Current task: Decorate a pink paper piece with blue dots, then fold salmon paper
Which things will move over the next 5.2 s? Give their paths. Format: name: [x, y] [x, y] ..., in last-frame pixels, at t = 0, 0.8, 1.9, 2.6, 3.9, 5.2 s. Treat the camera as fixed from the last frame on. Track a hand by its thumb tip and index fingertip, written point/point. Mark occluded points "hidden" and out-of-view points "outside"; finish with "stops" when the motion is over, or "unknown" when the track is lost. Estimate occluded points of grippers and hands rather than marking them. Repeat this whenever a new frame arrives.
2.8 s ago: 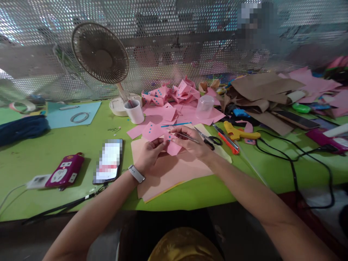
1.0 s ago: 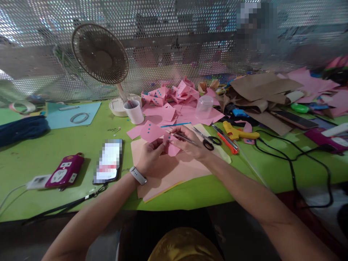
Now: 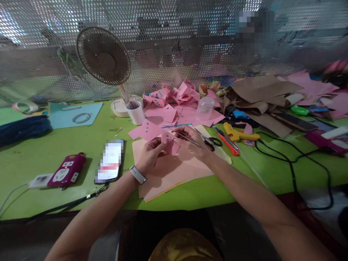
pink paper piece with blue dots: [160, 133] [161, 132] [158, 133] [158, 131] [145, 129] [144, 124]
left hand: [169, 141]/[169, 142] [171, 144]/[171, 141] [162, 136]/[164, 137] unknown
right hand: [173, 139]/[174, 132] [174, 138]/[174, 132] [171, 138]/[172, 134] [172, 139]/[172, 133] [192, 139]/[182, 132] [220, 140]/[221, 142]

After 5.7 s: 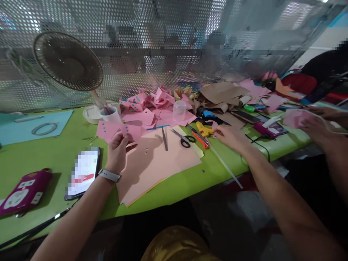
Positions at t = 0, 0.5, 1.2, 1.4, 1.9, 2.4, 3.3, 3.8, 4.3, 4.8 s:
yellow hot glue gun: [203, 130] [203, 130] [203, 130] [203, 130] [203, 130] [203, 130] [176, 116] [159, 138] stops
left hand: [131, 135]/[130, 137] [131, 134]/[130, 137] [132, 135]/[130, 139] [132, 135]/[130, 138] [132, 135]/[131, 138] [133, 136]/[131, 136] [136, 137]/[136, 135] [138, 139]/[138, 135] stops

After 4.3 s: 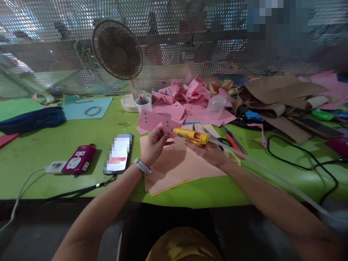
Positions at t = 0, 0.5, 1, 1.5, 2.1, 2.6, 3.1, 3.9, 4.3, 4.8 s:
metal tweezers: [199, 134] [199, 134] [199, 134] [199, 134] [199, 134] [199, 134] [199, 134] [195, 137] [193, 128] [195, 135]
yellow hot glue gun: [191, 136] [191, 135] [192, 136] [191, 135] [192, 135] [270, 109] [247, 127] [245, 130] stops
left hand: [171, 132]/[170, 130] [172, 133]/[171, 130] [172, 133]/[171, 132] [171, 133]/[171, 131] [172, 133]/[171, 131] [172, 132]/[170, 128] [168, 129]/[165, 126] [165, 130]/[162, 130] stops
right hand: [186, 144]/[185, 141] [186, 143]/[186, 140] [187, 143]/[186, 139] [187, 143]/[185, 139] [186, 143]/[184, 136] [247, 119]/[247, 113] [254, 130]/[254, 124] [199, 137]/[195, 136] [203, 119]/[203, 122] [178, 141]/[183, 143]

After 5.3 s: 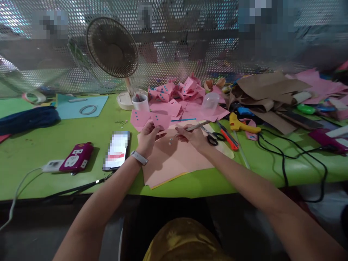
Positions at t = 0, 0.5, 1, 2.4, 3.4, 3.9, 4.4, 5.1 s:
pink paper piece with blue dots: [151, 119] [152, 120] [152, 121] [153, 121] [153, 121] [154, 122] [164, 124] [164, 124]
metal tweezers: [196, 127] [192, 129] [190, 130] [190, 130] [189, 131] [200, 126] [205, 120] [205, 121]
left hand: [162, 127]/[160, 126] [163, 127]/[161, 126] [163, 127]/[161, 127] [163, 128]/[162, 127] [164, 128]/[162, 128] [166, 129]/[164, 128] [177, 134]/[175, 131] [177, 134]/[176, 131]
right hand: [175, 129]/[180, 134] [173, 133]/[176, 134] [172, 134]/[175, 135] [171, 135]/[175, 136] [171, 135]/[175, 137] [177, 126]/[180, 130] [181, 123]/[183, 126] [180, 126]/[181, 131]

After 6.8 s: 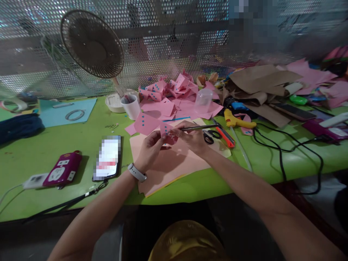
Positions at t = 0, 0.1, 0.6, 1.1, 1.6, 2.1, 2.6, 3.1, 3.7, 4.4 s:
pink paper piece with blue dots: [156, 125] [156, 125] [156, 125] [155, 125] [155, 123] [154, 126] [150, 126] [148, 125] [150, 126] [151, 126]
metal tweezers: [197, 128] [197, 128] [197, 128] [194, 131] [193, 133] [191, 136] [212, 121] [199, 120] [185, 123] [194, 125]
left hand: [169, 135]/[168, 136] [169, 135]/[169, 135] [168, 135]/[168, 135] [166, 135]/[166, 134] [161, 131]/[163, 128] [158, 128]/[158, 126] [153, 127]/[152, 125] [152, 126]/[152, 125] [154, 127]/[154, 126] [155, 127]/[155, 127]
right hand: [171, 130]/[173, 135] [171, 131]/[173, 136] [171, 130]/[173, 134] [177, 119]/[175, 115] [175, 123]/[173, 118] [173, 127]/[170, 124] [199, 104]/[197, 105] [181, 110]/[181, 112] [174, 125]/[178, 120] [178, 111]/[181, 116]

